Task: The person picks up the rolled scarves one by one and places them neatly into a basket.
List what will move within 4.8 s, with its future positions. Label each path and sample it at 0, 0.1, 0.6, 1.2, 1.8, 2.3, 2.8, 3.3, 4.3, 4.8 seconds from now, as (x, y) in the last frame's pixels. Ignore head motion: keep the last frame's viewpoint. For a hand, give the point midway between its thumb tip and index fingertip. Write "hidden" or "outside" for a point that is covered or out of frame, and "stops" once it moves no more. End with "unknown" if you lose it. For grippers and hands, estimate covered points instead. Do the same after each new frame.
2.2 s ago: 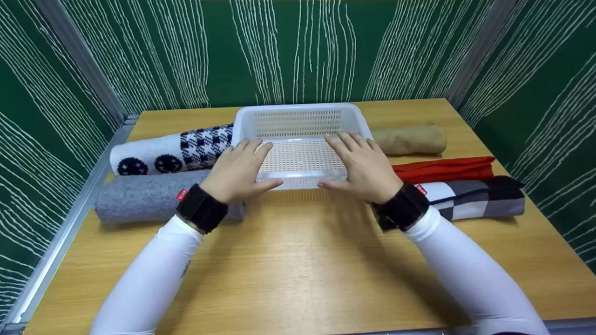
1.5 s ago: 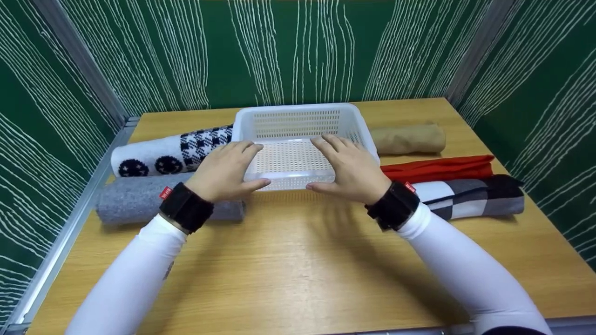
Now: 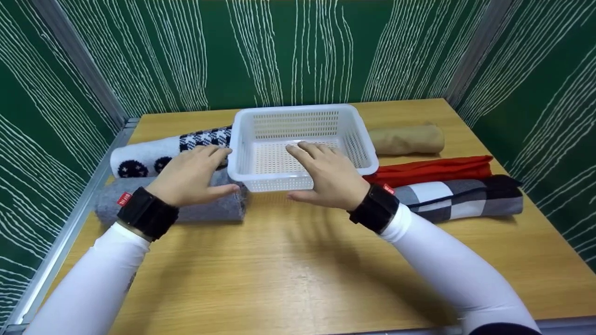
left hand: (247, 169) (245, 169) (236, 170) (226, 170) (215, 172) (205, 172) (195, 181) (182, 185) (167, 193) (160, 194)
right hand: (300, 170) (298, 170) (289, 173) (280, 173) (269, 175) (261, 179) (255, 180) (250, 184) (238, 197) (232, 200)

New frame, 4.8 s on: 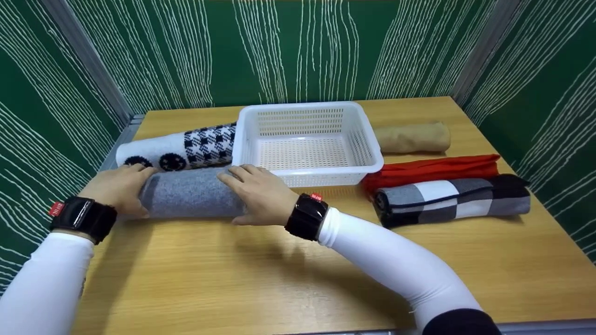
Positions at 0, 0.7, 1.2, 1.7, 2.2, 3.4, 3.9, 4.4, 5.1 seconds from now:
gray rolled scarf: (177, 194) (177, 194) (177, 194) (176, 193) (177, 197) (177, 208) (177, 208) (177, 209) (180, 213)
left hand: (166, 191) (166, 194) (171, 192) (171, 196) (169, 196) (173, 204) (176, 208) (167, 207) (164, 204)
right hand: (237, 198) (232, 200) (230, 200) (226, 202) (220, 205) (220, 209) (224, 208) (228, 209) (237, 207)

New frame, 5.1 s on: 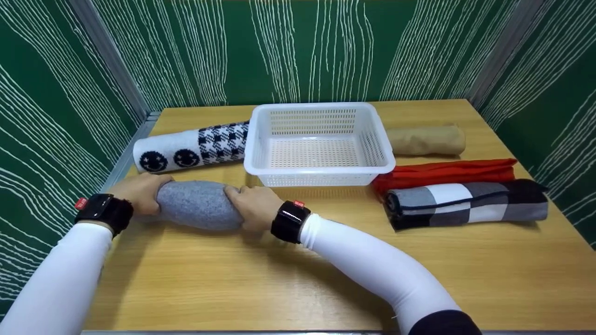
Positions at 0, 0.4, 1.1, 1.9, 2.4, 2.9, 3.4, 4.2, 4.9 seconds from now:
gray rolled scarf: (197, 204) (198, 201) (204, 185) (220, 167) (228, 161) (236, 155) (246, 150) (262, 144) (277, 139)
left hand: (177, 198) (181, 191) (193, 180) (204, 164) (209, 160) (215, 158) (225, 154) (237, 148) (252, 145)
right hand: (247, 204) (249, 203) (254, 193) (272, 172) (281, 162) (289, 156) (300, 149) (316, 143) (333, 136)

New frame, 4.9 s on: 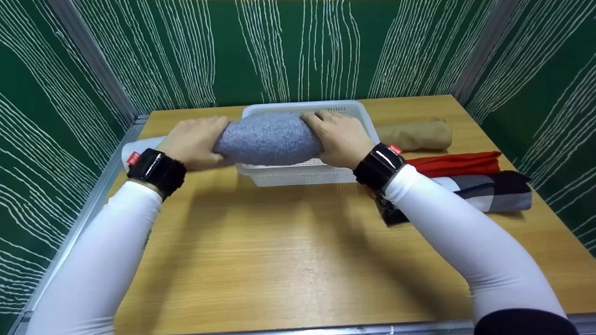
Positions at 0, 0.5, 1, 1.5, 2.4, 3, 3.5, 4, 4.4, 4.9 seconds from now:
gray rolled scarf: (267, 139) (277, 135) (286, 133) (297, 134) (308, 141) (308, 145) (309, 148) stops
left hand: (242, 145) (249, 141) (258, 139) (270, 139) (284, 146) (287, 149) (288, 147) (286, 154) stops
right hand: (323, 133) (334, 130) (342, 128) (349, 130) (357, 138) (359, 142) (357, 146) stops

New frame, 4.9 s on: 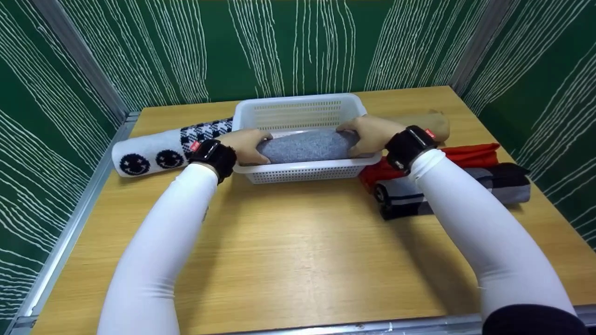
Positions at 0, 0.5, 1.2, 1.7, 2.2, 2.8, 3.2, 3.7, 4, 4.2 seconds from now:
left hand: (282, 151) (279, 152) (280, 154) (280, 151) (270, 141) (254, 134) (243, 133) (227, 136) (221, 139) (219, 140)
right hand: (355, 141) (356, 147) (356, 148) (357, 149) (349, 139) (342, 129) (337, 128) (327, 132) (318, 138) (314, 141)

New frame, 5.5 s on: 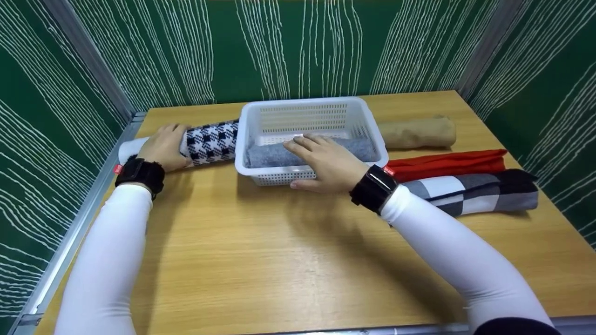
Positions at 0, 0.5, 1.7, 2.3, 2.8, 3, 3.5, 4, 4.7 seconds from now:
black and white houndstooth smiley rolled scarf: (184, 146) (184, 146) (185, 148) (182, 151) (180, 158) (177, 161) (172, 167) (171, 176) (169, 183)
left hand: (203, 142) (195, 143) (186, 149) (184, 154) (178, 159) (175, 160) (171, 166) (169, 173) (168, 183)
right hand: (299, 162) (292, 172) (290, 177) (289, 178) (284, 180) (282, 181) (270, 183) (260, 184) (249, 184)

